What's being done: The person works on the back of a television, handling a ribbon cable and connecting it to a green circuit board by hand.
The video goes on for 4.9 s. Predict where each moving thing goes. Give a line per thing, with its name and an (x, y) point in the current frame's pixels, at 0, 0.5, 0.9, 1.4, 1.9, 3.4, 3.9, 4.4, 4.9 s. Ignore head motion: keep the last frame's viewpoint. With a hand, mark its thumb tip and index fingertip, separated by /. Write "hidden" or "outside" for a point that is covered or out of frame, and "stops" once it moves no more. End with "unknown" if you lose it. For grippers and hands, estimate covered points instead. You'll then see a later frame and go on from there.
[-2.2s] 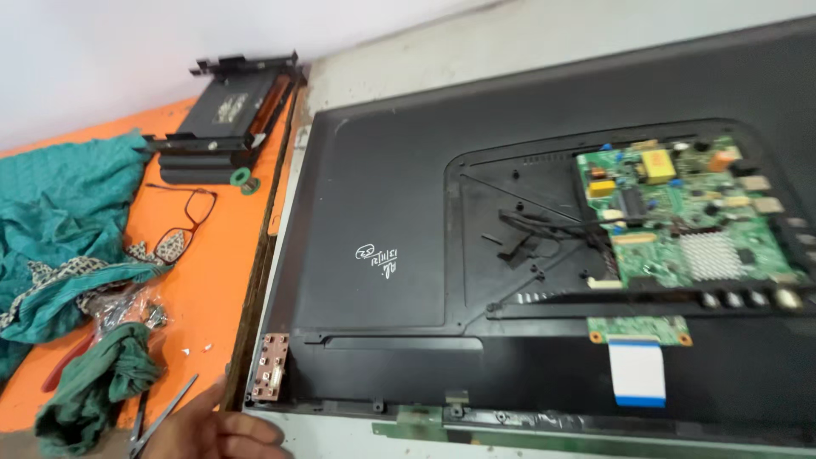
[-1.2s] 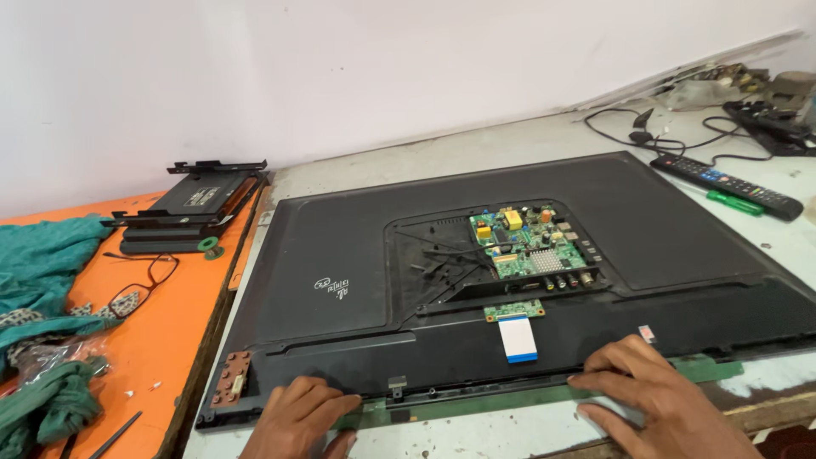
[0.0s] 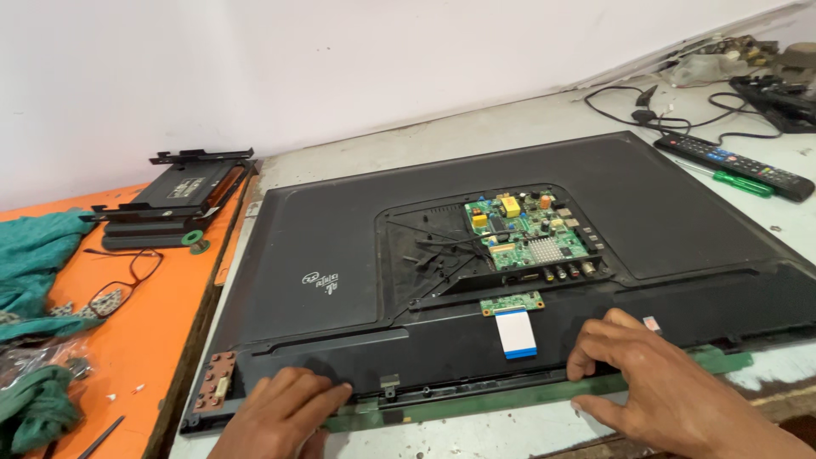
long green circuit board strip: (535, 395) (549, 389) (542, 386) (531, 388) (539, 379) (544, 368) stops
white ribbon cable with blue ends: (515, 334) (515, 334) (515, 334) (515, 334) (515, 334) (542, 336) stops
left hand: (311, 430)/(336, 389) (282, 425)/(300, 411) (326, 430)/(319, 395) (301, 396)/(312, 383) (326, 400)/(327, 378) (519, 354)/(529, 322) (515, 354)/(556, 313) (528, 343)/(582, 342) (515, 328)/(571, 335)
right hand: (581, 411)/(598, 392) (593, 402)/(595, 379) (590, 401)/(596, 378) (585, 400)/(586, 382) (590, 387)/(587, 372) (594, 372)/(591, 351) (591, 374)/(588, 351) stops

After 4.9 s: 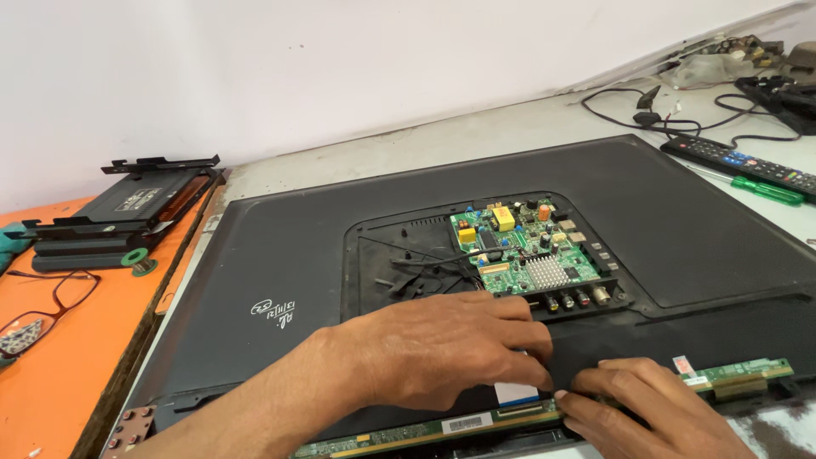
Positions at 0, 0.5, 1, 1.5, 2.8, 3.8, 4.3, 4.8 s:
white ribbon cable with blue ends: (515, 390) (515, 388) (518, 388) (516, 386) (507, 386) (511, 390) (507, 377) (508, 372)
left hand: (478, 379)/(543, 388) (482, 383)/(538, 387) (465, 379)/(540, 382) (496, 396)/(546, 396) (489, 407)/(538, 405) (488, 424)/(502, 411) (502, 431)/(499, 418) (503, 430)/(495, 419)
right hand: (575, 434)/(562, 401) (576, 427)/(561, 401) (583, 432)/(562, 407) (580, 433)/(560, 403) (579, 431)/(548, 406) (572, 431)/(543, 391) (567, 426)/(538, 382) (562, 424)/(543, 392)

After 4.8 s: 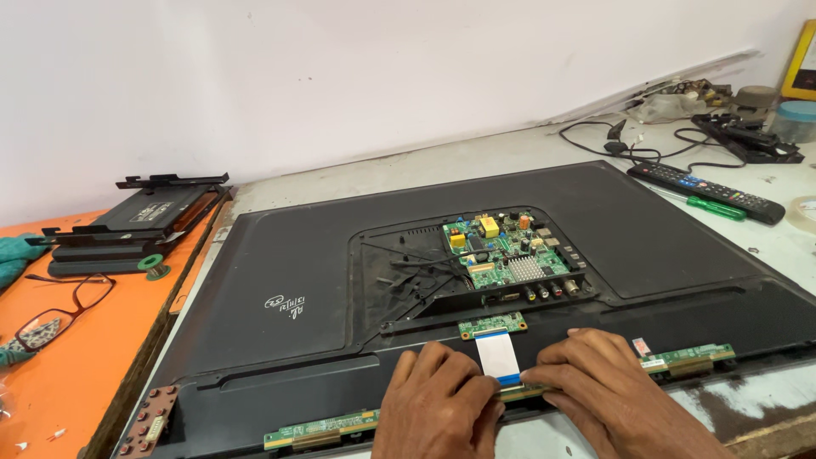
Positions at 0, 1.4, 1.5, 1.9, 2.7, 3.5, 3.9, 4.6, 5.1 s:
left hand: (495, 408)/(488, 398) (476, 416)/(474, 366) (477, 417)/(473, 374) (473, 411)/(466, 389) (475, 411)/(469, 386) (480, 421)/(473, 379) (481, 420)/(470, 376) stops
right hand: (547, 407)/(530, 379) (540, 384)/(530, 345) (530, 375)/(528, 339) (508, 357)/(517, 316) (514, 354)/(525, 315) stops

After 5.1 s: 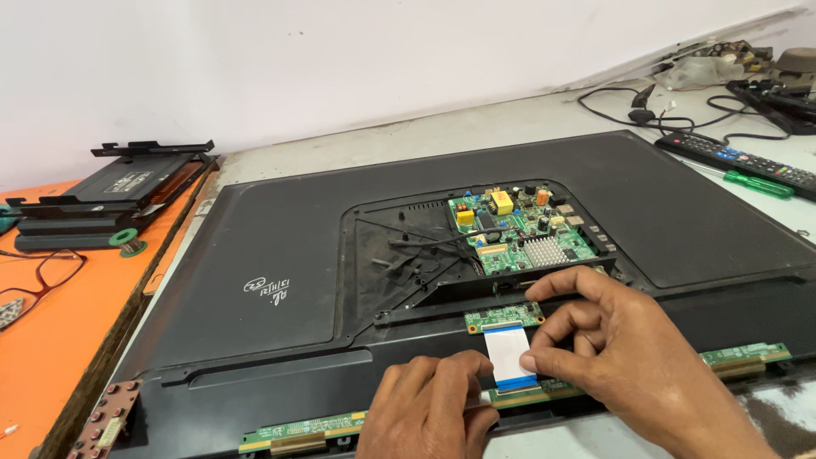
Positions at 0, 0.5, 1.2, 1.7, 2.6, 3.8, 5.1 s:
left hand: (492, 418)/(484, 370) (493, 417)/(482, 369) (491, 416)/(483, 370) (490, 416)/(481, 372) (490, 420)/(481, 371) (485, 421)/(469, 384) (487, 417)/(468, 388)
right hand: (530, 355)/(541, 310) (530, 361)/(535, 312) (528, 360)/(531, 310) (528, 363)/(531, 312) (559, 360)/(500, 360) (526, 374)/(483, 385) (516, 377)/(473, 389)

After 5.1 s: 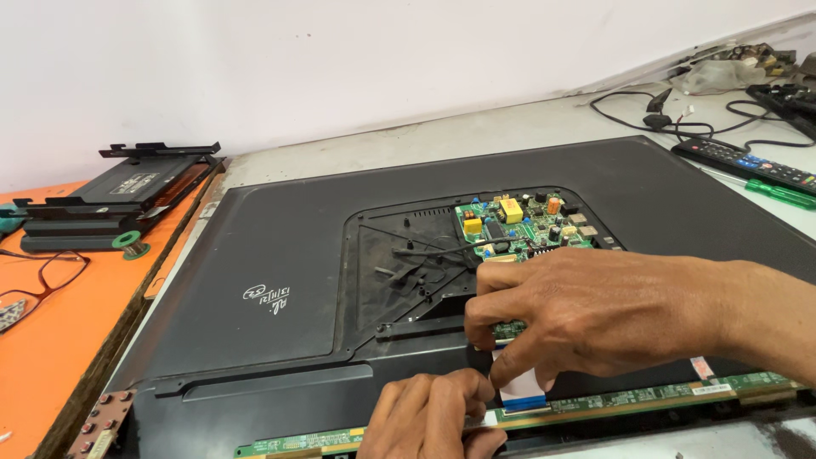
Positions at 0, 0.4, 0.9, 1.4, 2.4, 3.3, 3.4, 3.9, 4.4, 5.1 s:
left hand: (499, 430)/(480, 399) (498, 430)/(480, 402) (498, 431)/(481, 401) (502, 434)/(481, 431) (487, 432)/(474, 436) (495, 431)/(484, 438) (494, 431)/(482, 438) (505, 439)/(483, 435) (514, 442)/(484, 436) (514, 441)/(481, 440)
right hand: (531, 392)/(486, 402) (538, 397)/(490, 396) (538, 400)/(483, 397) (538, 403)/(491, 390) (536, 397)/(508, 408) (543, 403)/(507, 405) (542, 406)/(504, 402) (557, 359)/(563, 356) (552, 385)/(568, 396) (544, 386)/(559, 401)

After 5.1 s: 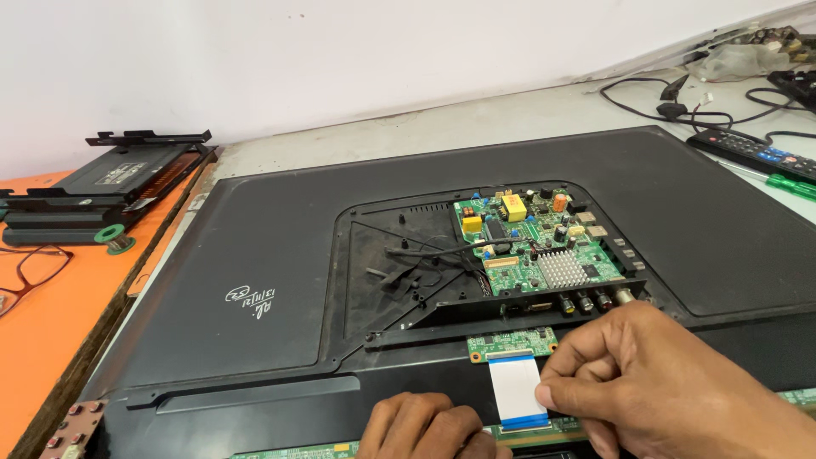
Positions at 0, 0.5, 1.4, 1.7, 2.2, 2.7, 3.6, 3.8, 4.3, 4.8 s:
white ribbon cable with blue ends: (518, 391) (516, 392) (514, 392) (514, 394) (514, 396) (516, 404) stops
left hand: (509, 448)/(476, 447) (508, 447)/(478, 445) (502, 444)/(476, 444) (480, 430)/(463, 433) (479, 430)/(462, 428) (475, 429)/(461, 429) stops
right hand: (541, 393)/(556, 408) (541, 395)/(564, 417) (539, 409)/(493, 418) (536, 410)/(493, 422) (532, 431)/(489, 422) (539, 430)/(502, 427) (533, 417)/(490, 416) (533, 420)/(489, 416) (534, 402)/(493, 410) (535, 395)/(487, 405)

